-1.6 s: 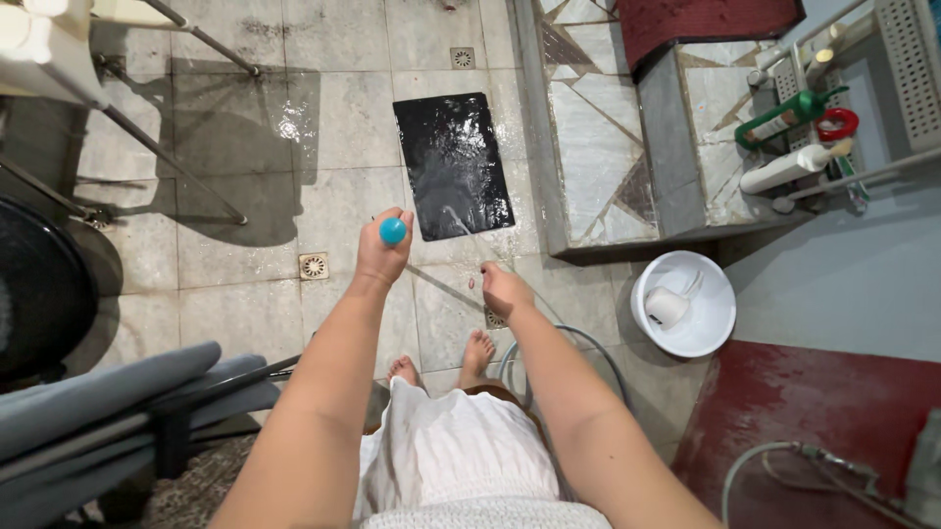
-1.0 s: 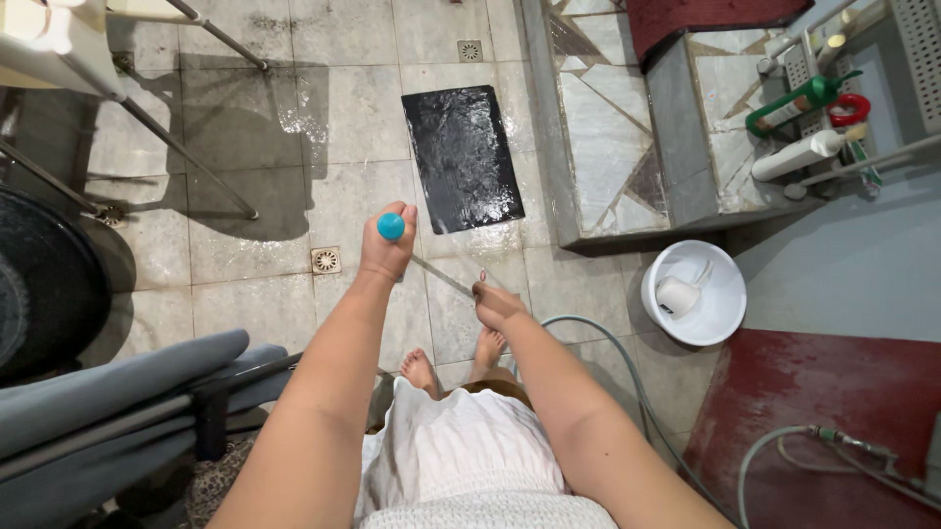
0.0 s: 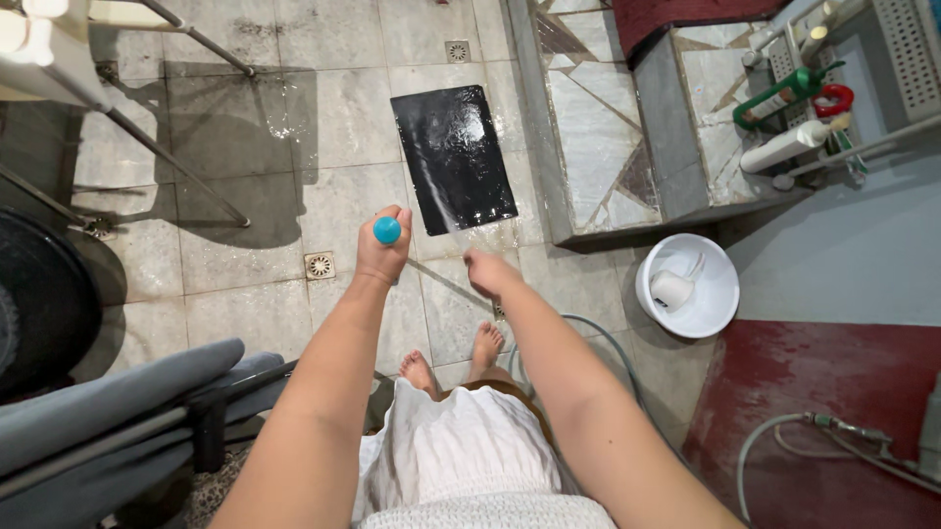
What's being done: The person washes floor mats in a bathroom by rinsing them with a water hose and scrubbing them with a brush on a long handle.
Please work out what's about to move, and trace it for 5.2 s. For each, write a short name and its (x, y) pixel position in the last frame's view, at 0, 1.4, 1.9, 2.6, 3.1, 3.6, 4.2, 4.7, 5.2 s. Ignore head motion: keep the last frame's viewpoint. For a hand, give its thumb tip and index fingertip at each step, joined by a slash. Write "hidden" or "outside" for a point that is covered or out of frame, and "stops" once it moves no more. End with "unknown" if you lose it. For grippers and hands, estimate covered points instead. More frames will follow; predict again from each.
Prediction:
long-handled teal scrub brush: (387, 237) (399, 232) (396, 234) (397, 228) (419, 228) (424, 230) (406, 229) (395, 231) (386, 227)
gray water hose: (600, 329) (550, 340) (614, 341) stops
left hand: (408, 211)/(402, 229) (422, 211)/(413, 227) (418, 212)/(410, 229) (419, 206)/(412, 223) (438, 210)/(428, 223) (441, 213)/(430, 227) (426, 209)/(416, 226) (415, 210)/(407, 226) (408, 205)/(401, 223)
right hand: (470, 262)/(465, 258) (530, 221)/(528, 215) (481, 224)/(477, 218) (506, 246)/(502, 243) (502, 269)/(497, 267) (501, 287)/(495, 282) (504, 275)/(503, 271) (503, 272)/(502, 271) (483, 220)/(483, 215)

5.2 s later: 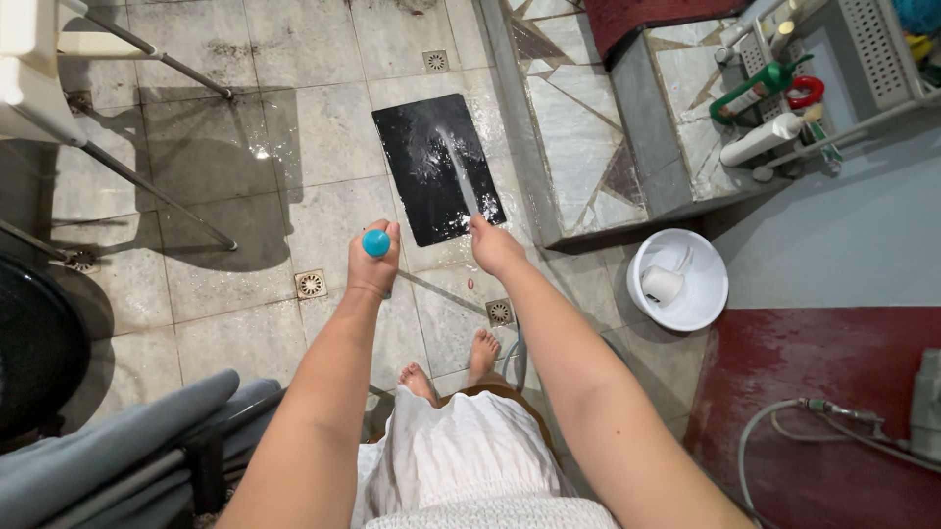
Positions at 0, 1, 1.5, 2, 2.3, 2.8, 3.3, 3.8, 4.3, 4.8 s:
long-handled teal scrub brush: (376, 247) (367, 246) (388, 245) (420, 249) (419, 247) (417, 248) (410, 243) (433, 190) (450, 140) (445, 137)
gray water hose: (609, 344) (599, 331) (606, 335) (611, 334) (612, 332) (611, 331) (611, 332) (605, 316) (518, 302) (572, 293)
left hand: (398, 224)/(392, 242) (390, 221)/(383, 239) (409, 221)/(402, 238) (437, 231)/(427, 245) (436, 229)/(425, 243) (432, 229)/(426, 242) (425, 223)/(418, 237) (444, 187)/(441, 186) (461, 150)/(452, 155) (451, 152)/(440, 146)
right hand: (473, 232)/(472, 226) (500, 318)/(496, 309) (492, 325)/(492, 323) (499, 328)/(497, 329) (499, 326)/(498, 325) (499, 326)/(499, 326) (508, 310)/(506, 304) (504, 247)/(515, 233) (508, 221)/(516, 213) (462, 229)/(474, 220)

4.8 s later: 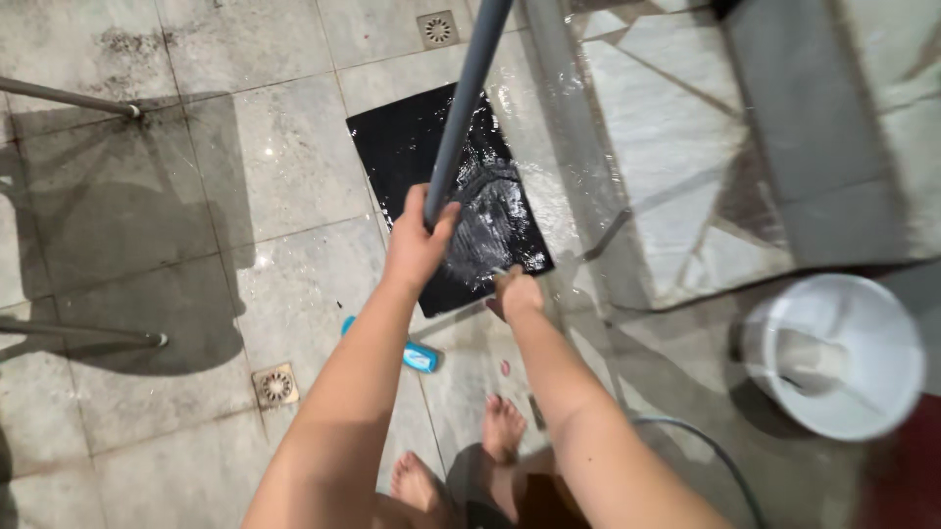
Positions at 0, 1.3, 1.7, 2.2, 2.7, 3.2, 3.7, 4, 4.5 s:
small maroon mat with black backing: (453, 198) (448, 165) (457, 191) (466, 171) (478, 219) stops
long-handled teal scrub brush: (443, 179) (395, 167) (289, 258) (236, 305) (305, 343) (277, 435) (409, 405) (498, 370) (457, 374)
gray water hose: (676, 423) (557, 250) (588, 423) (504, 430) (559, 486) outside outside outside (745, 432)
left hand: (455, 210)/(434, 195) (406, 224)/(395, 215) (327, 284)/(330, 289) (275, 305)/(277, 307) (336, 361)/(325, 367) (358, 445)/(349, 430) (472, 389)/(445, 364) (563, 345)/(539, 333) (515, 351)/(501, 328)
right hand: (485, 302)/(502, 282) (486, 218)/(487, 214) (481, 133)/(489, 127) (469, 92)/(498, 89) (629, 234)/(634, 208) (734, 373)/(713, 342) (699, 395)/(678, 362) (715, 361)/(681, 333) (678, 332)/(646, 290)

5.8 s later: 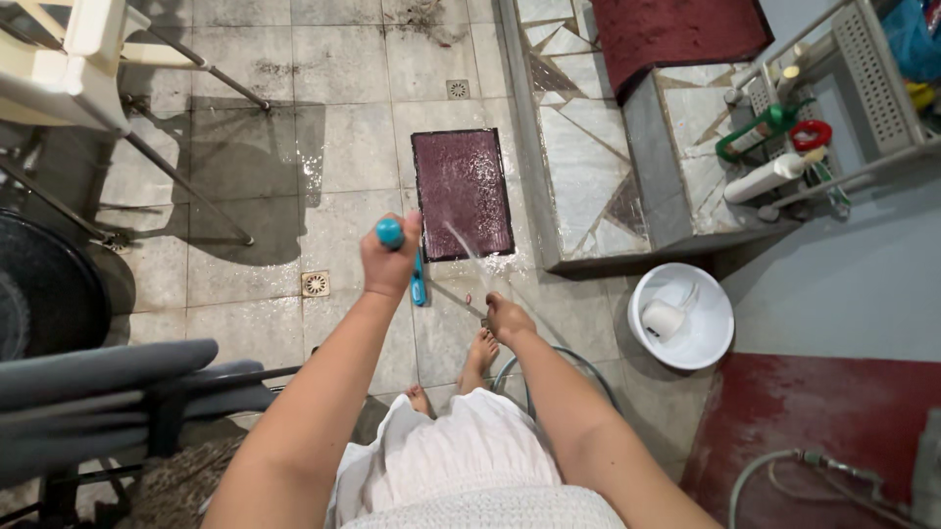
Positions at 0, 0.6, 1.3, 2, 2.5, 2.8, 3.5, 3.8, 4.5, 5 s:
long-handled teal scrub brush: (400, 247) (371, 260) (377, 257) (376, 257) (383, 257) (388, 256) (393, 260) (400, 262) stops
gray water hose: (581, 360) (575, 366) (575, 370) (507, 388) (580, 373) (587, 377) (590, 378) (591, 377) (540, 405) (540, 404)
left hand: (414, 217)/(406, 238) (383, 227)/(377, 246) (393, 228)/(384, 246) (393, 227)/(385, 247) (401, 229)/(392, 248) (408, 230)/(397, 248) (413, 232)/(401, 250) (424, 235)/(411, 254) (434, 234)/(422, 250) (429, 234)/(418, 252)
right hand: (491, 305)/(488, 299) (469, 333)/(465, 326) (467, 324)/(464, 315) (468, 274)/(467, 268) (478, 310)/(476, 305) (503, 330)/(501, 325) (510, 327)/(507, 322) (503, 325)/(502, 320) (522, 301)/(522, 297) (514, 305)/(514, 300)

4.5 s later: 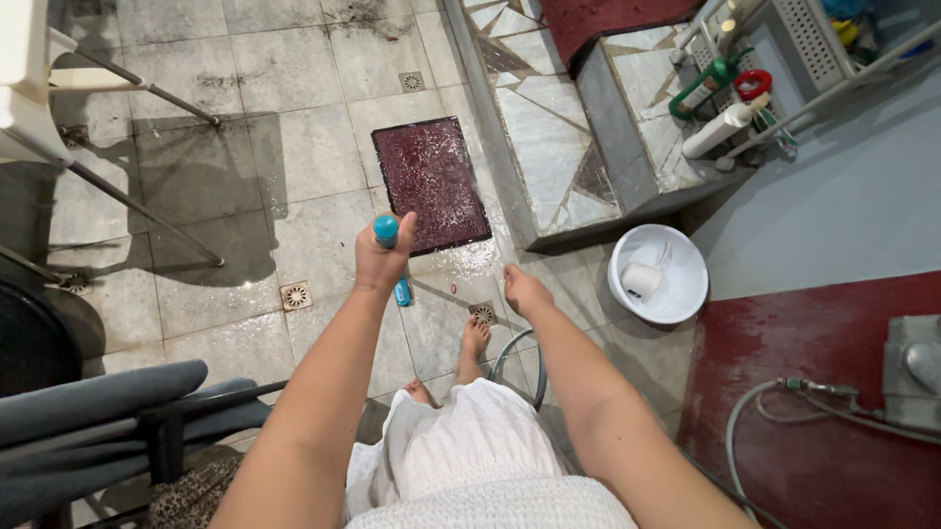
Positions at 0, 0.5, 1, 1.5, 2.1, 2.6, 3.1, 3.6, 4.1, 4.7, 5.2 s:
long-handled teal scrub brush: (391, 247) (386, 248) (382, 246) (372, 247) (371, 250) (373, 252) (370, 249) (368, 250) (362, 259) (369, 263) (375, 260)
gray water hose: (540, 375) (540, 374) (539, 372) (527, 364) (521, 365) (517, 364) (522, 361) (525, 352) (520, 369) (573, 340) (583, 340)
left hand: (414, 219)/(405, 236) (409, 219)/(401, 239) (403, 216)/(394, 236) (390, 216)/(380, 236) (390, 220)/(382, 240) (393, 222)/(384, 243) (389, 220)/(381, 241) (385, 221)/(377, 241) (375, 227)/(366, 249) (384, 229)/(376, 248) (392, 228)/(383, 247)
right hand: (508, 277)/(507, 273) (501, 283)/(500, 278) (498, 264)/(499, 262) (479, 257)/(478, 249) (472, 256)/(473, 251) (467, 258)/(467, 251) (483, 257)/(483, 249) (495, 246)/(496, 239) (468, 275)/(467, 271) (460, 317)/(458, 312) (497, 302)/(501, 300)

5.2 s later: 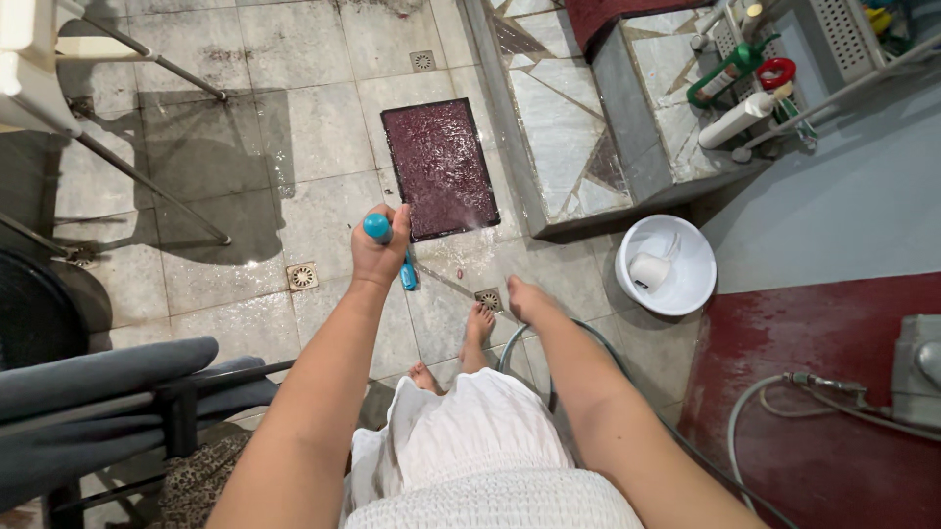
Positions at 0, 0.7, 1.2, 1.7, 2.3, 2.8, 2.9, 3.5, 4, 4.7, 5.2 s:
long-handled teal scrub brush: (390, 242) (393, 243) (379, 240) (381, 241) (377, 235) (381, 239) (378, 238) (374, 236) (370, 236) (376, 239) (386, 236)
gray water hose: (593, 331) (594, 328) (594, 331) (593, 328) (598, 334) (593, 332) (596, 335) (594, 330) (531, 352) (593, 331) (528, 354)
left hand: (408, 211)/(397, 230) (411, 211)/(400, 231) (395, 207)/(386, 228) (396, 209)/(387, 230) (392, 205)/(382, 226) (396, 209)/(386, 231) (392, 209)/(383, 230) (390, 207)/(381, 229) (384, 205)/(376, 227) (391, 207)/(383, 229) (401, 205)/(391, 228)
right hand: (507, 290)/(511, 288) (475, 297)/(472, 292) (506, 275)/(506, 276) (466, 282)/(468, 284) (499, 268)/(498, 269) (475, 268)/(475, 267) (492, 263)/(492, 260) (466, 268)/(463, 267) (500, 249)/(500, 246) (471, 262)/(469, 253) (489, 248)/(490, 245)

